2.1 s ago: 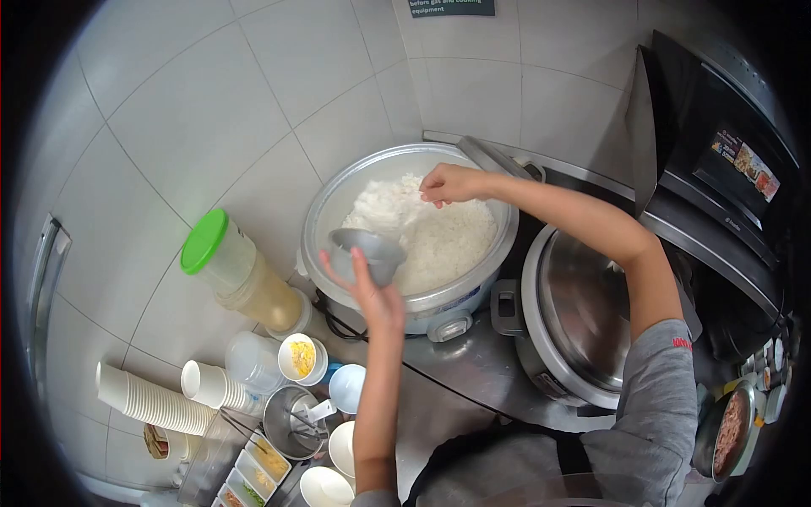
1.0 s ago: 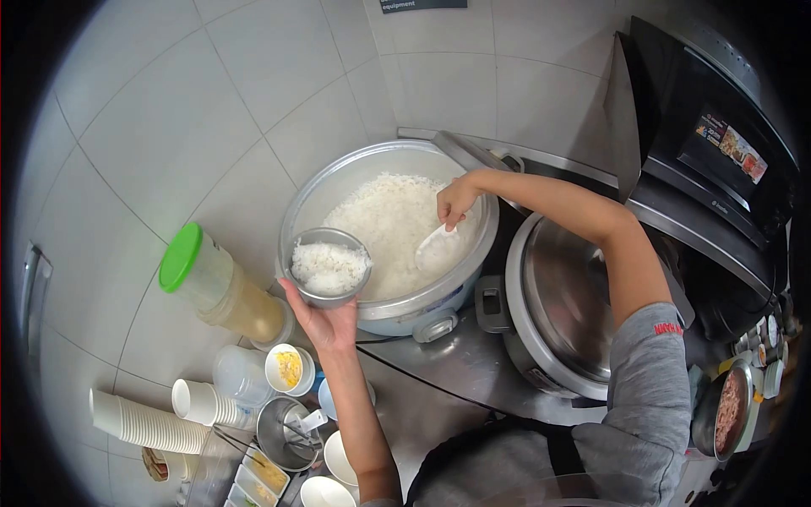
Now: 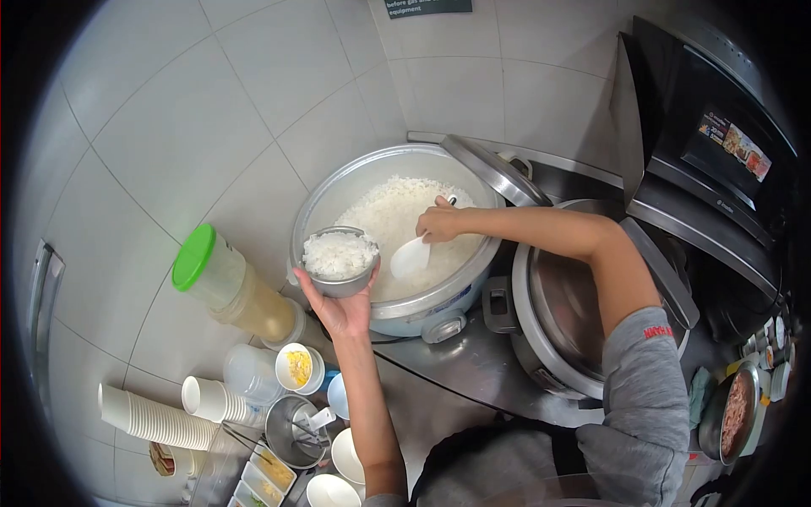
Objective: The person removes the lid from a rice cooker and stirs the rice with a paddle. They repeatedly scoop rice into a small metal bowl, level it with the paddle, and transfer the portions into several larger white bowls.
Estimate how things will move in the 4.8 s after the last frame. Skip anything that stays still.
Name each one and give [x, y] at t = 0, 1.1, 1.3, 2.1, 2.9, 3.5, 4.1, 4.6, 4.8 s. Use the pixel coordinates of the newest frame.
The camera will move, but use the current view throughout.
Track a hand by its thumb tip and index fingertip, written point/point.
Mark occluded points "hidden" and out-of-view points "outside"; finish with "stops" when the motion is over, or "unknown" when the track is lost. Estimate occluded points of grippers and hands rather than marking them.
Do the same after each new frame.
small metal bowl: [340, 261] [345, 248] [343, 253] [359, 253] [306, 315] outside outside outside outside
white rice paddle: [416, 252] [357, 203] [361, 246] [370, 239] [335, 170] outside outside outside outside
left hand: [293, 272]/[318, 240] [313, 248]/[322, 231] [317, 247]/[323, 236] [322, 245]/[351, 231] [268, 357]/[287, 301] outside outside outside outside
right hand: [429, 243]/[425, 240] [382, 213]/[369, 203] [372, 247]/[361, 248] [391, 243]/[377, 245] [357, 168]/[347, 167] outside outside outside outside

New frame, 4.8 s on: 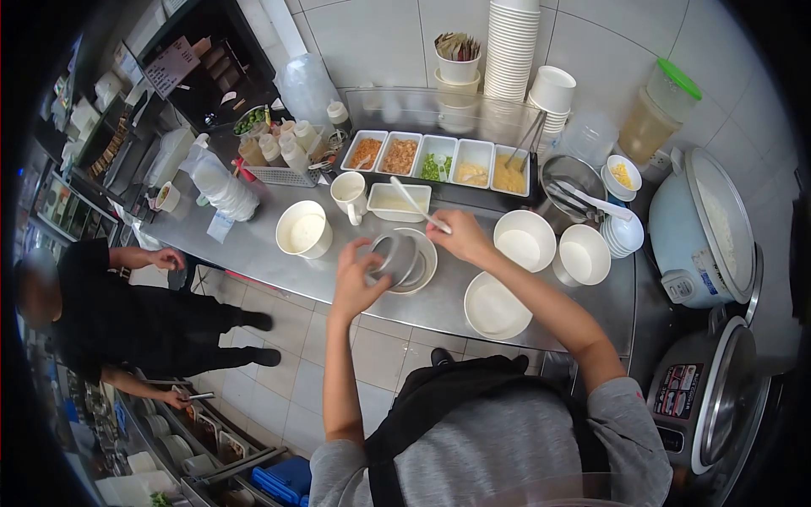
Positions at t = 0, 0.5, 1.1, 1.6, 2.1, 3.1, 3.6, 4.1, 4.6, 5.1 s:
small metal bowl: [394, 259] [300, 352] [422, 244] [545, 204] [644, 176] [687, 207] [692, 209] [696, 214] [697, 234] [691, 241]
white rice paddle: [417, 205] [364, 268] [400, 174] [574, 185] [664, 166] [716, 226] [717, 200] [740, 256] [727, 265] [736, 262]
round metal base insert: [408, 264] [397, 257] [428, 244] [560, 210] [665, 183] [703, 211] [708, 212] [713, 218] [712, 235] [705, 241]
left hand: [383, 277]/[379, 261] [276, 373]/[285, 352] [366, 251]/[403, 221] [506, 187]/[537, 179] [633, 156]/[636, 157] [677, 186]/[689, 191] [684, 190]/[690, 189] [687, 192]/[695, 195] [687, 206]/[697, 217] [679, 214]/[688, 222]
right hand: [429, 235]/[432, 229] [397, 280]/[401, 269] [434, 210]/[433, 208] [584, 185]/[584, 184] [675, 178]/[675, 177] [726, 235]/[725, 237] [723, 208]/[722, 209] [744, 259]/[743, 260] [739, 267]/[737, 265] [740, 263]/[740, 267]

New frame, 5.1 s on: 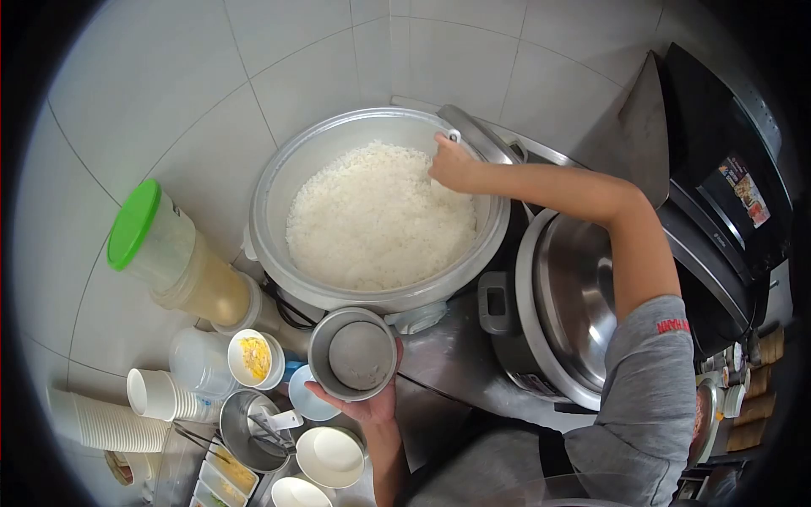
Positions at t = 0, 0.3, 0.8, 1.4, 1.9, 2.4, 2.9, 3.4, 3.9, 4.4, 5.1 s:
small metal bowl: [354, 355] [351, 355] [308, 349] [272, 316] [359, 214] [333, 237] [308, 256] [362, 218] [330, 243] [311, 254] [340, 229]
white rice paddle: [441, 183] [442, 220] [436, 204] [436, 235] [378, 169] [423, 214] [425, 242] [387, 182] [396, 234] [410, 246] [352, 191]
round metal base insert: [360, 355] [359, 356] [318, 348] [282, 322] hidden hidden hidden hidden hidden hidden hidden
left hand: [303, 387]/[328, 332] [299, 390]/[325, 334] [260, 393]/[287, 317] [212, 362]/[237, 285] [313, 212]/[329, 182] [266, 258]/[305, 211] [239, 286]/[274, 235] [315, 214]/[340, 185] [265, 258]/[303, 217] [261, 279]/[284, 233] [288, 229]/[319, 196]
right hand: [448, 174]/[452, 176] [449, 199]/[452, 201] [449, 189]/[451, 189] [452, 233]/[456, 234] [411, 175]/[403, 169] [440, 202]/[436, 199] [443, 237]/[449, 239] [428, 195]/[407, 180] [417, 218]/[418, 217] [436, 232]/[441, 235] [417, 195]/[380, 178]

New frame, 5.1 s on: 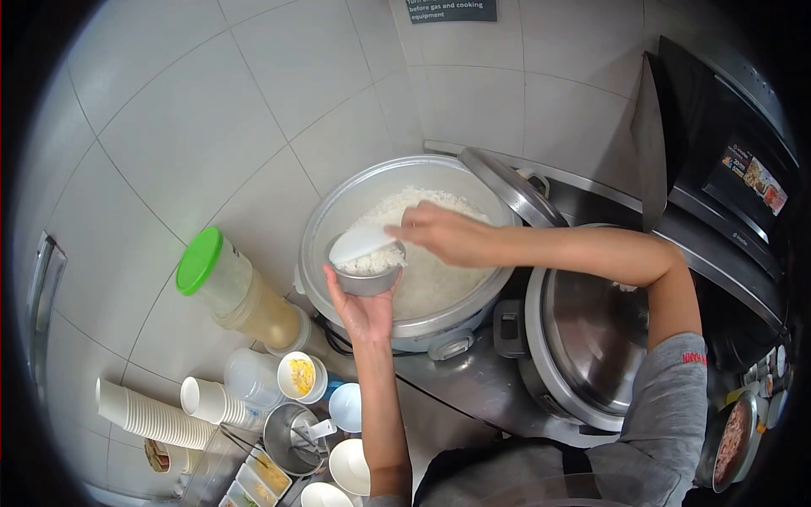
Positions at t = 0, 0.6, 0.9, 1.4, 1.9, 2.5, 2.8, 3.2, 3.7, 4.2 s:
small metal bowl: [366, 267] [343, 277] [333, 282] [344, 285] [348, 274] [429, 419] [439, 421] [439, 421] [439, 421] [433, 429]
white rice paddle: [369, 238] [409, 241] [407, 298] [390, 217] [363, 248] [393, 415] [450, 425] [435, 429] stops
left hand: [322, 268]/[348, 242] [297, 296]/[323, 258] [284, 306]/[312, 265] [304, 289]/[325, 261] [308, 293]/[320, 254] [401, 435]/[415, 409] [425, 449]/[408, 439] [431, 465]/[425, 466] [415, 437]/[408, 431] [419, 443]/[411, 437]
right hand: [422, 238]/[389, 227] [435, 234]/[423, 231] [427, 286]/[431, 291] [425, 222]/[416, 222] [419, 261]/[389, 241] [449, 416]/[409, 389] [469, 435]/[454, 421] [452, 443]/[444, 426] [457, 444]/[448, 428] [450, 439]/[442, 425]

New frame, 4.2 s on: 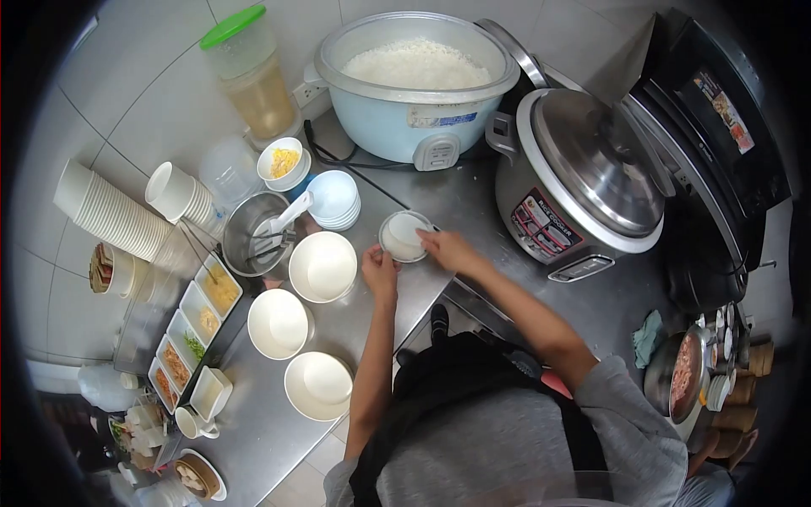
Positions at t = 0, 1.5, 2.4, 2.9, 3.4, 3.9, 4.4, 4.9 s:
small metal bowl: [405, 237] [401, 247] [307, 397] [304, 405] [309, 403] [274, 506] outside [300, 466]
white rice paddle: [411, 231] [410, 205] [320, 289] [299, 288] [283, 329] [278, 390] [294, 412] [231, 407]
round metal base insert: hidden hidden [308, 397] [302, 406] [308, 403] [301, 413] [301, 402] [299, 465]
left hand: [388, 252]/[380, 247] [388, 267]/[391, 262] [326, 381]/[286, 385] [380, 494]/[368, 499] [338, 390]/[326, 389] [301, 501]/[276, 492] outside/[329, 506] [310, 486]/[290, 443]
right hand: [424, 243]/[417, 229] [414, 225]/[421, 231] [336, 316]/[321, 319] [315, 313]/[301, 319] [303, 354]/[292, 355] [313, 389]/[309, 383] [324, 399]/[320, 390] [272, 416]/[272, 403]

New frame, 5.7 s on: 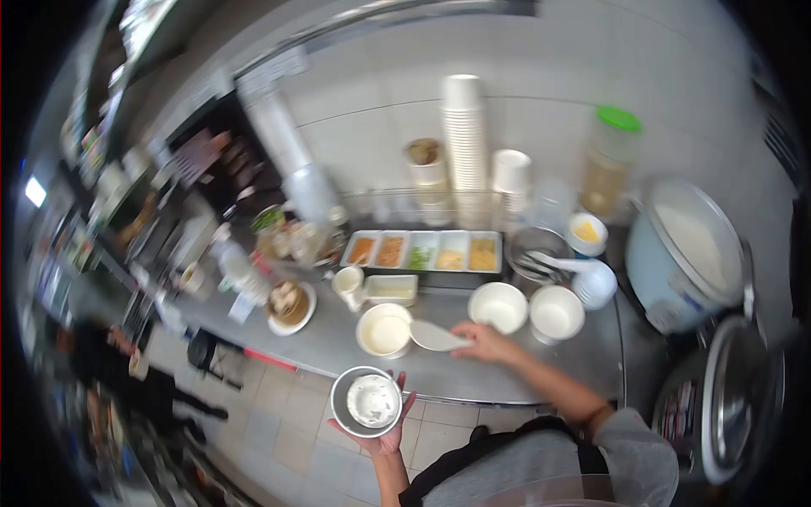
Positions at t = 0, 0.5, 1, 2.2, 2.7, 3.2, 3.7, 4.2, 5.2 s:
small metal bowl: [367, 402] [484, 328] [571, 232] [663, 223] [663, 226] [672, 229] [667, 233] [667, 234] [707, 210]
white rice paddle: [438, 336] [541, 248] [578, 211] [686, 256] [702, 259] [695, 221] [701, 243] [688, 261] [713, 205]
round metal base insert: [373, 401] [485, 332] [570, 237] [665, 227] [665, 228] [673, 231] [668, 235] [668, 237] hidden
left hand: [328, 421]/[363, 374] [427, 331]/[466, 312] [533, 218]/[551, 216] [623, 217]/[638, 216] [620, 226]/[631, 222] [630, 233]/[637, 227] [625, 236]/[635, 235] [624, 226]/[643, 229] [703, 195]/[694, 193]
right hand: [451, 354]/[451, 335] [550, 248]/[552, 248] [601, 209]/[595, 207] [695, 251]/[697, 254] [710, 255]/[711, 258] [706, 225]/[706, 226] [715, 244]/[713, 244] [699, 265]/[698, 265] [723, 228]/[720, 217]

